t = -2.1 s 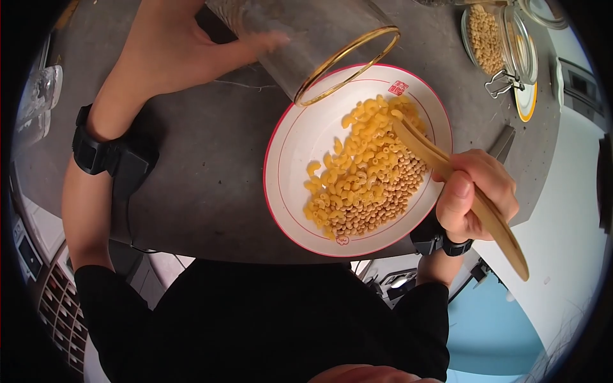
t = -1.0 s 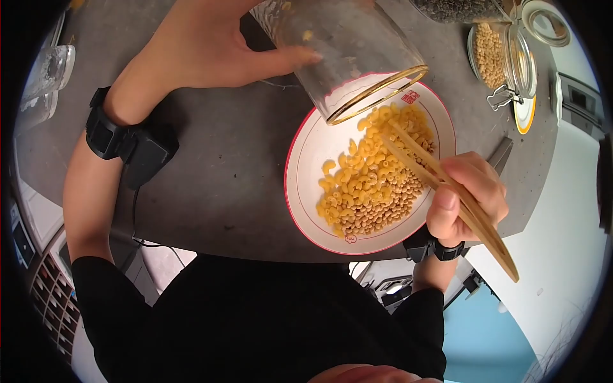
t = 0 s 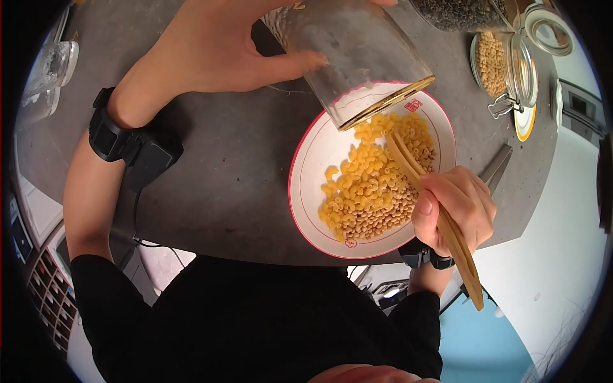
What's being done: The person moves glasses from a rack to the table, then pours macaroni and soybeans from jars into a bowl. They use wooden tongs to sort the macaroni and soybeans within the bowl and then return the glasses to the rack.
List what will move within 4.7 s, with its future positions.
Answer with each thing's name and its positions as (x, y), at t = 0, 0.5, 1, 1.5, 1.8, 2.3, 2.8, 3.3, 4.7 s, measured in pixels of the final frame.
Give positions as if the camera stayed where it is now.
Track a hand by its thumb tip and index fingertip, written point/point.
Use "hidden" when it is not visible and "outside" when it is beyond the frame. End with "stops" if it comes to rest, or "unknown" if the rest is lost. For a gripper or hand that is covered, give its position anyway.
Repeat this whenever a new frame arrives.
wooden tongs: (441, 213) (469, 194) (463, 193) (445, 199) (449, 202) (466, 182) (434, 196) (414, 198) (439, 209)
left hand: (326, 44)/outside (322, 32)/outside (322, 42)/outside (325, 38)/outside (320, 33)/outside (320, 32)/outside (320, 31)/outside (324, 33)/(387, 1) (323, 36)/outside
right hand: (413, 191)/(429, 179) (460, 201)/(466, 170) (446, 192)/(462, 157) (404, 185)/(433, 164) (415, 187)/(438, 164) (470, 203)/(457, 156) (409, 190)/(430, 168) (380, 193)/(401, 177) (411, 224)/(458, 195)

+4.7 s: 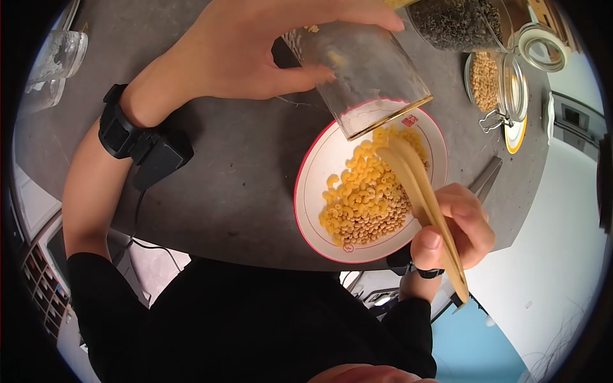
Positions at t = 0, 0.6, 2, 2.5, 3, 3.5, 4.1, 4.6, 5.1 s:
wooden tongs: (432, 214) (408, 211) (414, 212) (435, 210) (416, 210) (436, 210) (417, 208) (416, 214) (429, 206)
left hand: (333, 54)/(395, 26) (333, 54)/(388, 24) (334, 60)/(390, 25) (329, 51)/(385, 24) (328, 53)/(382, 21) (329, 55)/(389, 24) (327, 57)/(384, 22) (331, 55)/(390, 25) (330, 58)/(394, 25)
right hand: (407, 228)/(449, 202) (383, 198)/(413, 186) (395, 188)/(419, 190) (402, 241)/(453, 225) (398, 190)/(423, 192) (410, 206)/(445, 206) (402, 191)/(418, 200) (399, 193)/(413, 201) (403, 243)/(459, 227)

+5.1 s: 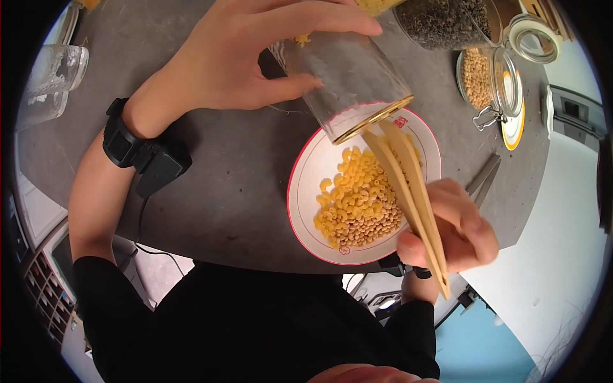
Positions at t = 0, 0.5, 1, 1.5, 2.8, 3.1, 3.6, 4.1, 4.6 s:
wooden tongs: (418, 205) (401, 220) (410, 227) (398, 224) (417, 212) (406, 227) (415, 222) (406, 233) (423, 218)
left hand: (316, 67)/(373, 30) (312, 60)/(361, 26) (311, 58)/(363, 26) (316, 63)/(371, 28) stops
right hand: (393, 243)/(449, 225) (379, 201)/(401, 201) (384, 231)/(425, 220) (374, 221)/(400, 223) (377, 237)/(422, 236) (382, 213)/(410, 227) (387, 224)/(424, 217) (384, 215)/(402, 220) (388, 238)/(440, 216)

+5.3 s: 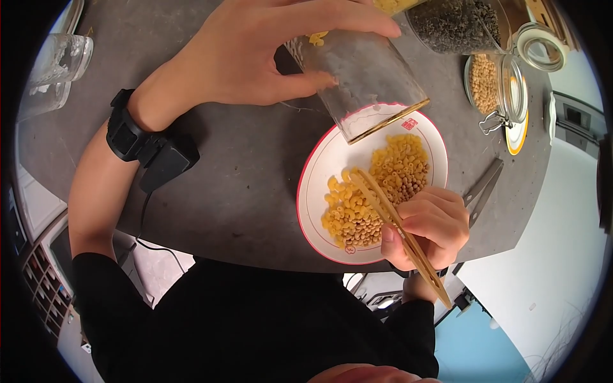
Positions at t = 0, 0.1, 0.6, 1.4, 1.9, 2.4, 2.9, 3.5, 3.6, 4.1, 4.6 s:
wooden tongs: (403, 235) (404, 234) (403, 238) (402, 244) (385, 247) (406, 238) (391, 247) (437, 205) (426, 213) (394, 252) (397, 251)
right hand: (377, 222)/(406, 226) (380, 218)/(407, 221) (372, 238)/(406, 233) (374, 249)/(413, 235) (357, 233)/(376, 237) (382, 244)/(421, 233) (364, 235)/(389, 239) (423, 258)/(467, 215) (411, 243)/(452, 203) (362, 248)/(390, 234) (369, 236)/(392, 234)

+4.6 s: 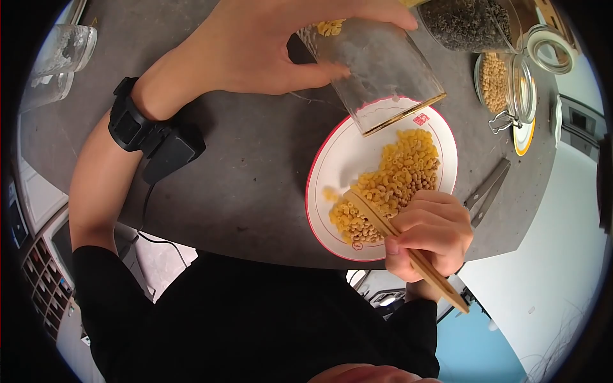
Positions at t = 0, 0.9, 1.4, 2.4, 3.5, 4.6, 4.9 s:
wooden tongs: (407, 249) (399, 250) (433, 225) (411, 232) (407, 243) (404, 225) (405, 225)
right hand: (379, 233)/(403, 231) (375, 230)/(391, 237) (415, 238)/(454, 220) (389, 222)/(415, 223) (384, 221)/(404, 228) (377, 214)/(406, 204) (378, 211)/(405, 205)

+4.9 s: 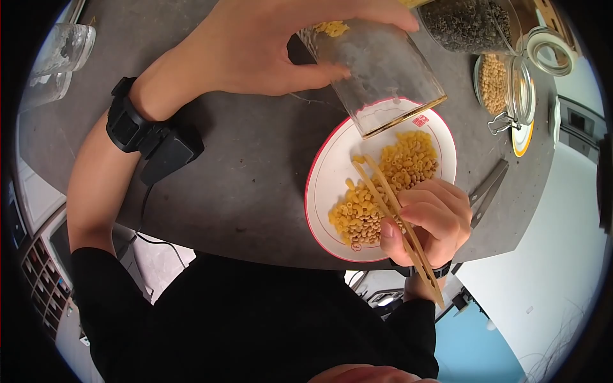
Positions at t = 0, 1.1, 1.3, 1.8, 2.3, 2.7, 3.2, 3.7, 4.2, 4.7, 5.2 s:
wooden tongs: (404, 227) (400, 249) (418, 237) (419, 267) (429, 240) (396, 244) (393, 247) (440, 219) (393, 229) (436, 229) (401, 223)
left hand: (345, 55)/(415, 28) (344, 51)/(410, 24) (343, 52)/(412, 26) (340, 45)/(400, 18) (342, 52)/(410, 26) (338, 45)/(400, 21) (338, 46)/(404, 23) (341, 47)/(404, 23) (342, 48)/(401, 20) (346, 55)/(425, 33) (342, 45)/(401, 20)
right hand: (378, 213)/(405, 206) (375, 233)/(397, 234) (390, 249)/(429, 232) (393, 263)/(418, 253) (408, 226)/(438, 222) (367, 233)/(398, 228) (371, 230)/(392, 235) (415, 257)/(462, 214) (368, 217)/(390, 215) (402, 243)/(437, 235) (372, 208)/(396, 205)

